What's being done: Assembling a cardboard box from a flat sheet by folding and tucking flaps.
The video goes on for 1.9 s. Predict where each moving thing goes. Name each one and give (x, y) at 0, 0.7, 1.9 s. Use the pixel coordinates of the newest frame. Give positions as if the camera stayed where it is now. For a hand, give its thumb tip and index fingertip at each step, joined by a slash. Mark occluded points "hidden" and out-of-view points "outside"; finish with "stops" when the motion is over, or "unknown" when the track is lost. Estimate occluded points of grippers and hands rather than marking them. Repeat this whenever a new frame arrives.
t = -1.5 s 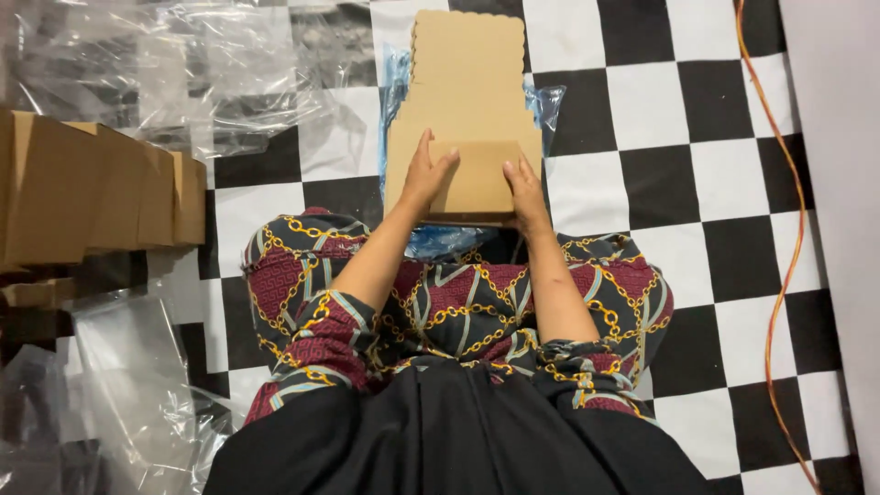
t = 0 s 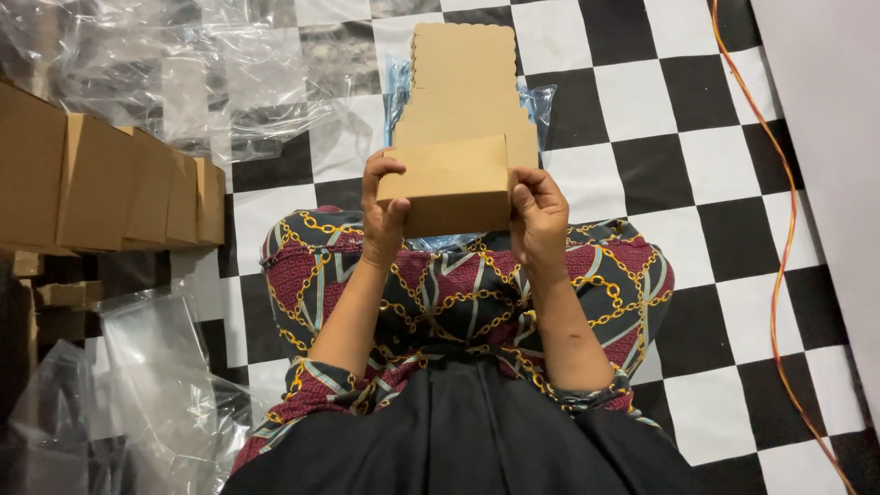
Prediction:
folded brown cardboard box: (447, 186) (446, 221) (378, 229)
left hand: (403, 205)/(399, 169) (389, 256)/(386, 194) (324, 270)/(277, 220)
right hand: (517, 184)/(518, 172) (488, 262)/(539, 174) (451, 209)/(447, 166)

